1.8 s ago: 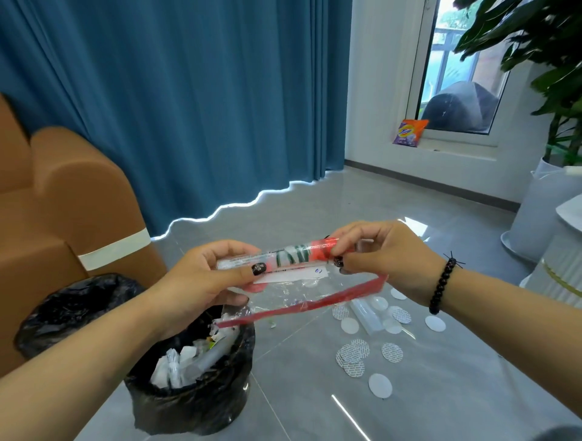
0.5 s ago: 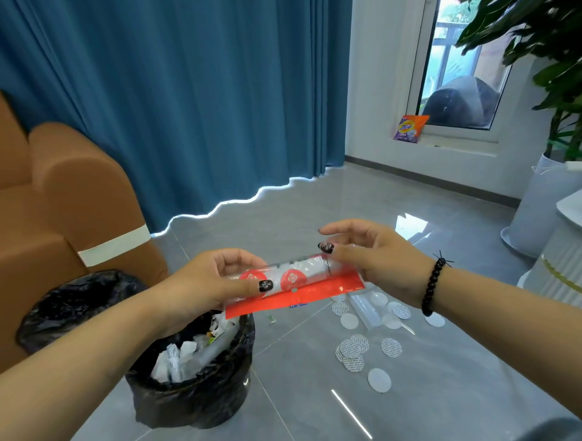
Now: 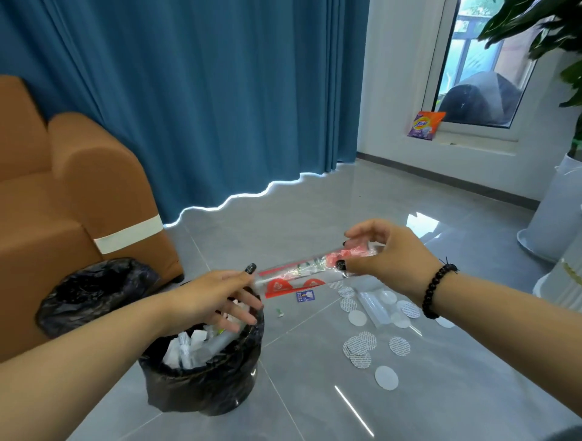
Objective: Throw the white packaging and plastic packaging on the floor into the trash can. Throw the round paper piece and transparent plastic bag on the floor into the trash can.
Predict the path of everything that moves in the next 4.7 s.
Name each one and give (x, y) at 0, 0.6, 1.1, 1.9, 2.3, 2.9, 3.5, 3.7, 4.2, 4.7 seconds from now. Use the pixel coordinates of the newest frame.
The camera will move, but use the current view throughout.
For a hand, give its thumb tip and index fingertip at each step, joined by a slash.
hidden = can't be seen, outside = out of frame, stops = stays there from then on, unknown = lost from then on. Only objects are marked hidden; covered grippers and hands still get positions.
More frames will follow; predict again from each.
red and clear plastic packaging: (305, 271) (305, 295) (322, 319) (302, 338) (301, 357) (311, 327) (299, 308) (296, 309) (299, 304) (299, 304)
black-lined trash can with rubbish: (202, 359) (201, 346) (259, 377) (286, 385) (284, 373) (280, 343) (288, 324) stops
left hand: (253, 277)/(259, 290) (210, 382)/(216, 364) (269, 420)/(274, 405) outside/(292, 407) (306, 436)/(290, 396) (317, 385)/(300, 347) (319, 328)/(307, 309) (303, 323)/(306, 313) (371, 344)/(375, 336) (361, 364)/(355, 353)
right hand: (338, 264)/(344, 239) (335, 278)/(332, 272) (337, 294)/(339, 278) (329, 325)/(306, 319) (314, 395)/(317, 396) (332, 304)/(318, 309) (324, 334)/(309, 334) (340, 320)/(323, 313) (382, 373)/(380, 358) (389, 390)/(384, 374)

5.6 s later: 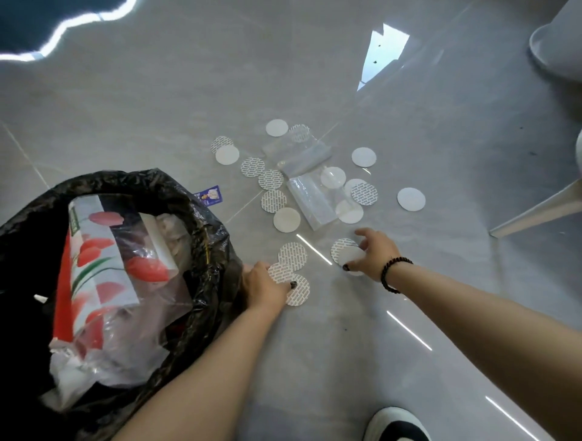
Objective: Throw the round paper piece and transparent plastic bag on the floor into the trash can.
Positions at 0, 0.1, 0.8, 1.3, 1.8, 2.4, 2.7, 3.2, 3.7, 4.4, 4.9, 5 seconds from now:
bunch of printed round paper pieces: (289, 283) (288, 290) (294, 322) (237, 323) outside (12, 327) stops
white round paper piece: (353, 259) (349, 261) (337, 298) (284, 293) (37, 268) (16, 297) stops
printed round paper piece: (343, 250) (341, 252) (327, 308) (281, 337) hidden hidden hidden hidden hidden hidden hidden hidden
printed round paper piece: (292, 256) (292, 256) (292, 256) (292, 256) (292, 256) (292, 256) (292, 256) (291, 265) (222, 195) (242, 196) (237, 160) (242, 159)
transparent plastic bag: (314, 200) (314, 200) (314, 200) (314, 200) (314, 200) (314, 200) (314, 200) (314, 200) (304, 198) (288, 219) (269, 194) (269, 194)
small purple packet: (209, 195) (209, 195) (209, 195) (209, 195) (209, 195) (209, 195) (209, 195) (209, 195) (213, 189) (232, 199) (245, 207) (245, 207)
printed round paper piece: (364, 194) (364, 194) (364, 194) (364, 194) (364, 194) (364, 194) (364, 194) (364, 194) (364, 194) (364, 194) (319, 225) (330, 350)
white round paper piece: (411, 198) (411, 198) (411, 198) (411, 198) (411, 198) (411, 198) (411, 198) (411, 198) (411, 198) (411, 198) (314, 186) (308, 176)
white round paper piece: (349, 211) (349, 211) (349, 211) (349, 211) (349, 211) (349, 211) (349, 211) (349, 211) (349, 211) (331, 208) (313, 204) (314, 199)
left hand: (291, 282)/(272, 270) (291, 289)/(270, 280) (287, 320)/(290, 306) (253, 329)/(220, 318) outside (307, 283)/(306, 231) (286, 250)/(281, 224) (299, 266)/(282, 251) (225, 198)/(219, 201) (244, 200)/(240, 202) (237, 164)/(223, 160) (244, 162)/(225, 150)
right hand: (345, 267)/(354, 231) (343, 268)/(347, 237) (331, 299)/(327, 292) (321, 272)/(282, 267) (291, 303)/(269, 312) (309, 291)/(298, 298) (348, 288)/(336, 287) (352, 261)/(341, 265) (303, 199)/(303, 183) (313, 238)/(303, 207) (317, 227)/(326, 195) (315, 201)/(328, 172)

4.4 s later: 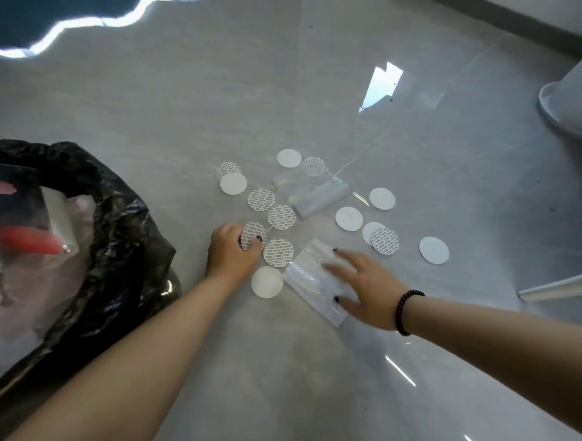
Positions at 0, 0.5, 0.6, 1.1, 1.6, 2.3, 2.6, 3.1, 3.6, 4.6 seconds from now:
printed round paper piece: (253, 235) (247, 192) (253, 190) hidden hidden hidden hidden hidden hidden hidden
transparent plastic bag: (312, 192) (312, 192) (312, 192) (307, 199) (338, 257) (344, 271) (361, 339) (355, 379) (355, 385) (385, 412)
transparent plastic bag: (318, 280) outside stops
small purple packet: (239, 237) (253, 245) (253, 245) hidden hidden (243, 267) (247, 333) (250, 349) stops
small green and white scrap: hidden (156, 237) (156, 237) (156, 237) (156, 237) (156, 237) (150, 240) (141, 245) (131, 250) (214, 393)
stack of round paper pieces: hidden hidden hidden (274, 245) (276, 268) (295, 270) (302, 341) (293, 376) stops
printed round paper piece: (385, 241) (328, 262) (334, 421) stops
white round paper piece: (434, 250) (357, 268) (387, 320) stops
white round paper piece: (362, 266) (351, 267) (354, 263) (354, 263) (354, 263) (354, 263) (387, 365) (409, 425) stops
white round paper piece: (382, 198) (382, 198) (382, 198) (382, 198) (382, 198) (340, 220) (359, 273) (358, 313) (356, 313) hidden
printed round paper piece: (227, 170) (227, 170) (229, 169) (227, 178) (227, 178) (279, 225) (295, 287) (299, 316) stops
left hand: (254, 240)/(250, 242) (247, 196)/(231, 189) (255, 195)/(235, 179) (280, 247)/(264, 222) (278, 244)/(263, 214) (307, 248)/(285, 228) (319, 316)/(301, 282) (206, 260)/(162, 231) (174, 256)/(149, 236) (213, 354)/(220, 360)
right hand: (334, 294)/(323, 256) (341, 283)/(349, 242) (337, 249)/(349, 215) (275, 180)/(282, 156) (293, 260)/(295, 225) (328, 248)/(339, 211) (338, 328)/(342, 275) (340, 378)/(344, 322) (318, 367)/(319, 319) (342, 359)/(323, 342)

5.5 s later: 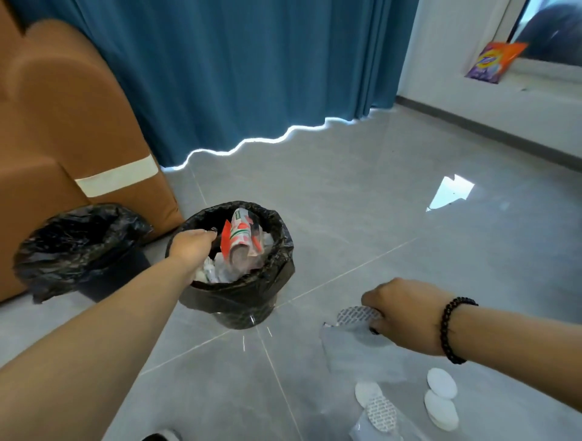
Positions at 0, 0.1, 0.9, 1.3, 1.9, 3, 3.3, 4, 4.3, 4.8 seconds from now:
transparent plastic bag: (364, 350) (360, 332) (278, 411) (294, 403) (354, 361) (346, 343) (331, 312) (328, 333) (323, 320) (318, 341)
pair of printed round paper pieces: (356, 316) (345, 304) (290, 318) (282, 310) (197, 252) hidden hidden hidden hidden hidden
left hand: (216, 233)/(215, 239) (218, 241)/(215, 237) (259, 302)/(286, 276) (267, 310)/(274, 309) (194, 255)/(189, 261) (281, 287)/(303, 289) (251, 268)/(274, 246) (255, 285)/(265, 231) (257, 286)/(279, 266) (221, 272)/(273, 266)
right hand: (366, 316)/(380, 317) (354, 307)/(374, 310) (320, 308)/(312, 285) (315, 314)/(307, 276) (348, 305)/(322, 311) (388, 258)/(375, 258) (389, 269)/(365, 255) (372, 294)/(357, 254) (370, 276)/(356, 270) (397, 271)/(350, 275)

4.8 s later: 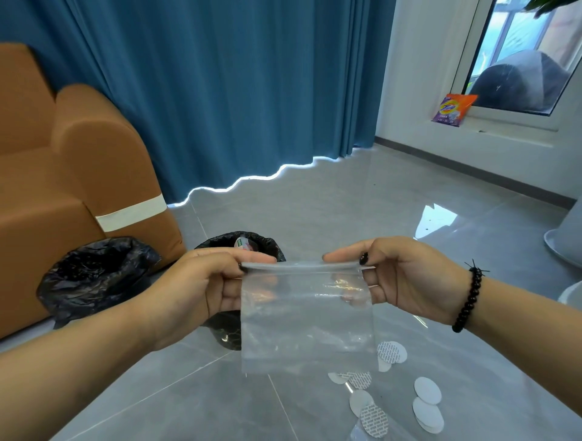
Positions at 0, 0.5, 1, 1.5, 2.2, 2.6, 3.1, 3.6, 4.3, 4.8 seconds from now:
transparent plastic bag: (307, 314) (305, 305) (300, 300) (299, 294) (299, 286) (292, 309) (271, 318) (195, 268) (217, 278) (229, 283)
stack of round paper pieces: (352, 376) (352, 376) (352, 376) (352, 376) (352, 376) (352, 376) (352, 376) (352, 376) (352, 376) (343, 363)
left hand: (241, 272)/(276, 266) (263, 279)/(269, 261) (258, 276)/(266, 259) (252, 273)/(270, 266) (258, 276)/(269, 272) (264, 293)/(278, 295) (253, 330)/(257, 329) (187, 279)/(185, 270) (223, 279)/(219, 295) (213, 292)/(212, 284)
right hand: (356, 266)/(325, 268) (339, 276)/(331, 265) (340, 280)/(330, 263) (342, 273)/(331, 271) (336, 273)/(330, 272) (333, 293)/(327, 288) (315, 322)/(302, 310) (295, 309)/(284, 309) (321, 316)/(313, 315) (347, 376)/(348, 357)

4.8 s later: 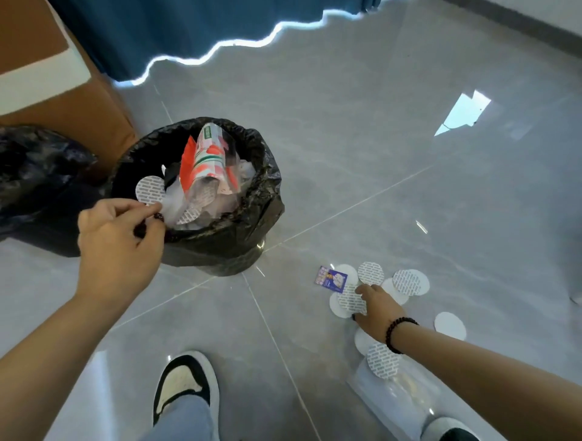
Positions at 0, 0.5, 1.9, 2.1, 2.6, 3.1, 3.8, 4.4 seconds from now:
stack of round paper pieces: (350, 299) (343, 312) (351, 350) (350, 353) (349, 357) (373, 333) (359, 313) (309, 316)
left hand: (154, 218)/(154, 205) (252, 266)/(263, 259) (282, 319)/(298, 321) (282, 319)/(298, 321) (284, 323)/(300, 324) (286, 326)/(301, 326) (287, 327)/(296, 315) (292, 322)/(293, 319)
right hand: (354, 314)/(357, 291) (343, 327)/(351, 297) (357, 354)/(354, 335) (357, 353)/(353, 341) (353, 360)/(345, 338) (370, 341)/(379, 319) (356, 319)/(357, 309) (318, 310)/(307, 310)

